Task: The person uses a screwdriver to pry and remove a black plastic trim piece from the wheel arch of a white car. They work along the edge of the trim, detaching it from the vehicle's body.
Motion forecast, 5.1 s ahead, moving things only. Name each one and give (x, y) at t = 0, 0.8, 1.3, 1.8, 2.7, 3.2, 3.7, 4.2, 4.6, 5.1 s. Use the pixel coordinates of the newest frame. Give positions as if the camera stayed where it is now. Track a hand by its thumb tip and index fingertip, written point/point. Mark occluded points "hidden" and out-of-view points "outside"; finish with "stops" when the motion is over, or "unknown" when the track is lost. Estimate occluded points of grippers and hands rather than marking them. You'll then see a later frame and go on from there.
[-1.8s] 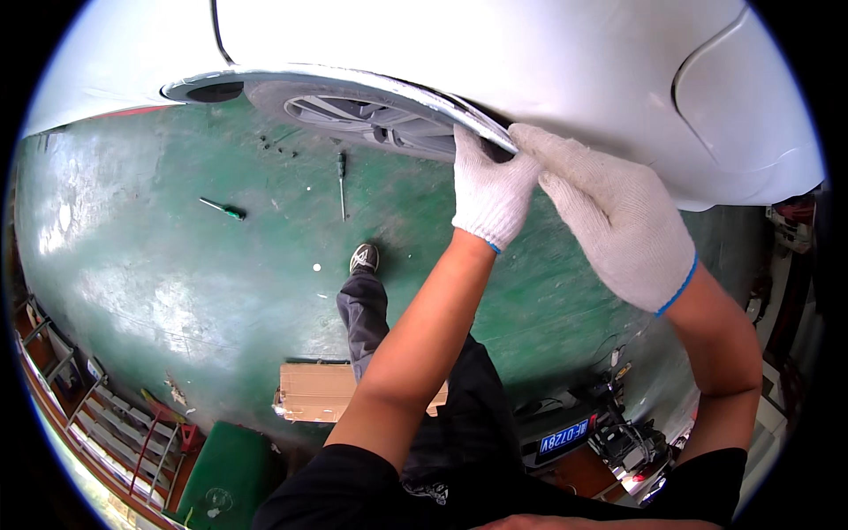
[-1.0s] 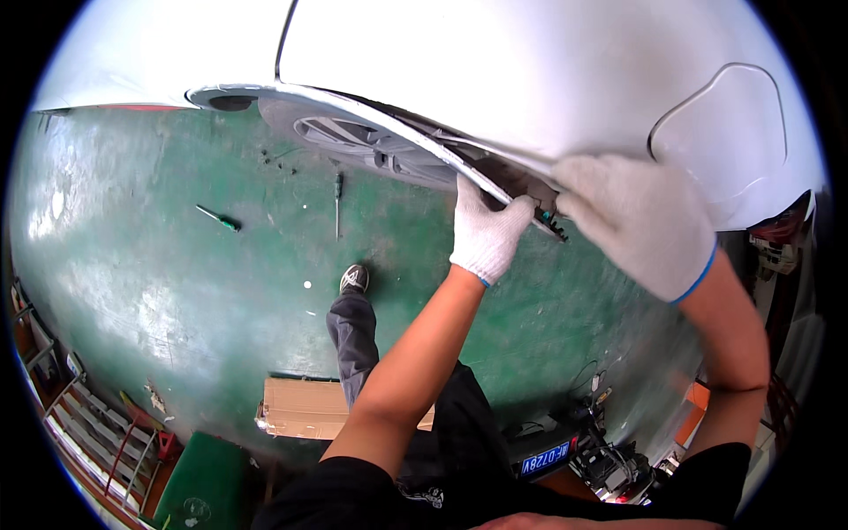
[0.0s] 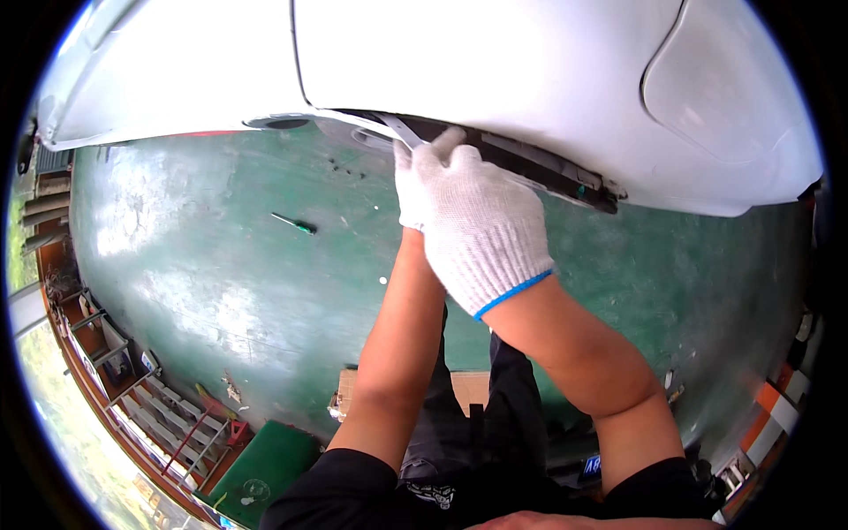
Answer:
curved wheel arch trim: (391, 131) (426, 133) (426, 133) (413, 138) (368, 126) (387, 135) (395, 143) (389, 141) (380, 144) (376, 143)
flat metal pry tool: (404, 132) (410, 125) (409, 133) (423, 143) (473, 145) (371, 142) (395, 145) (366, 113) (370, 121) (373, 141)
white rear car door: (212, 60) (180, 32) (77, 271) (123, 209) stops
left hand: (452, 148)/(448, 138) outside/(139, 35) (168, 426)/(170, 421) (395, 138)/(409, 124) (419, 129)/(419, 106) (439, 140)/(435, 118) (443, 136)/(439, 122) (439, 136)/(434, 121) (431, 147)/(436, 135) (442, 146)/(437, 135)
right hand: (442, 192)/(446, 165) (464, 159)/(459, 149) (446, 186)/(446, 162) (459, 196)/(460, 167) (541, 187)/(518, 150) (412, 194)/(397, 145) (413, 208)/(409, 158) (394, 123)/(390, 103) (410, 143)/(404, 121) (405, 192)/(388, 137)

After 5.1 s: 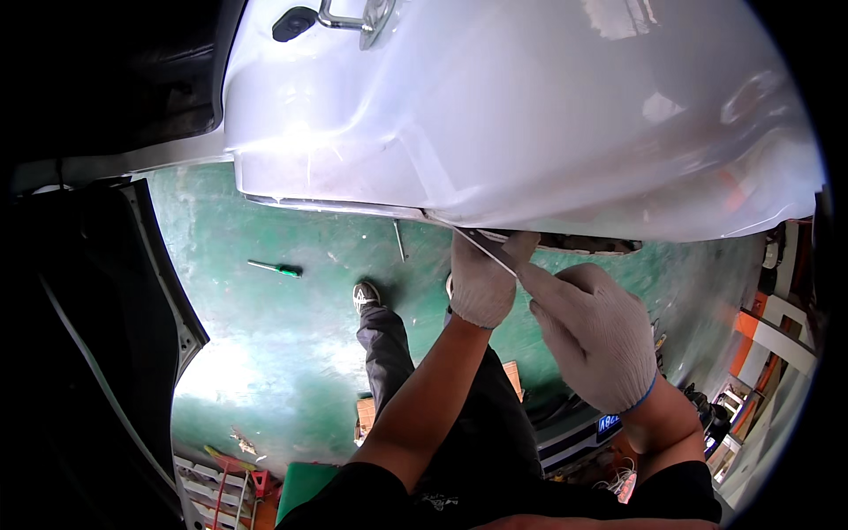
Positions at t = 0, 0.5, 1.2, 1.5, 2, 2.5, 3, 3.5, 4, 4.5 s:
curved wheel arch trim: (448, 224) (447, 224) (451, 213) (448, 214) (457, 207) (475, 196) (465, 184) (471, 181) (471, 180) (464, 182)
flat metal pry tool: (493, 253) (498, 243) (512, 236) (509, 254) (461, 244) (414, 235) (416, 229) (421, 200) (420, 193) (417, 194)
left hand: (534, 229)/(521, 213) (535, 230)/(512, 204) (537, 229)/(522, 201) (532, 229)/(519, 194) (544, 227)/(528, 192) (552, 215)/(532, 197) (554, 199)/(517, 182) (549, 217)/(513, 173) (541, 216)/(503, 171) (536, 224)/(500, 177)
right hand: (548, 314)/(525, 257) (584, 289)/(545, 239) (567, 281)/(563, 256) (579, 314)/(554, 268) (590, 360)/(525, 279) (531, 337)/(480, 273) (500, 260)/(478, 209) (468, 196)/(461, 178) (465, 168)/(440, 174) (447, 158)/(438, 172)

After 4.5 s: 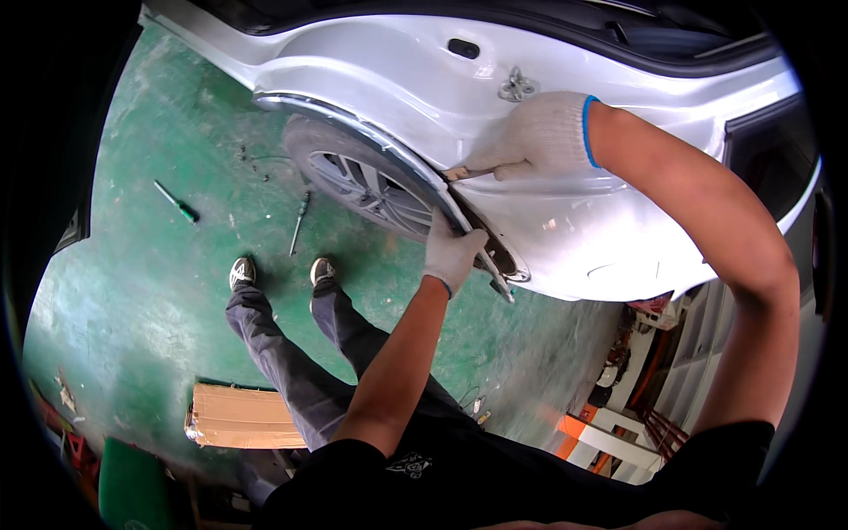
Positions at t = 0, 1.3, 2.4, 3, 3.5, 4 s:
curved wheel arch trim: (443, 192) (430, 213) (399, 216) (368, 182) (374, 184) (380, 182)
flat metal pry tool: (466, 172) (460, 246) (443, 190) (387, 140) (382, 137) (382, 145)
left hand: (480, 234)/(463, 200) (414, 198)/(402, 187) (369, 185)/(362, 170) (395, 191)/(377, 173) (409, 193)/(380, 175) (427, 189)/(387, 163)
right hand: (505, 163)/(480, 169) (485, 285)/(478, 254) (469, 257)/(459, 219) (422, 182)/(411, 171) (417, 172)/(403, 160) (421, 178)/(408, 160)

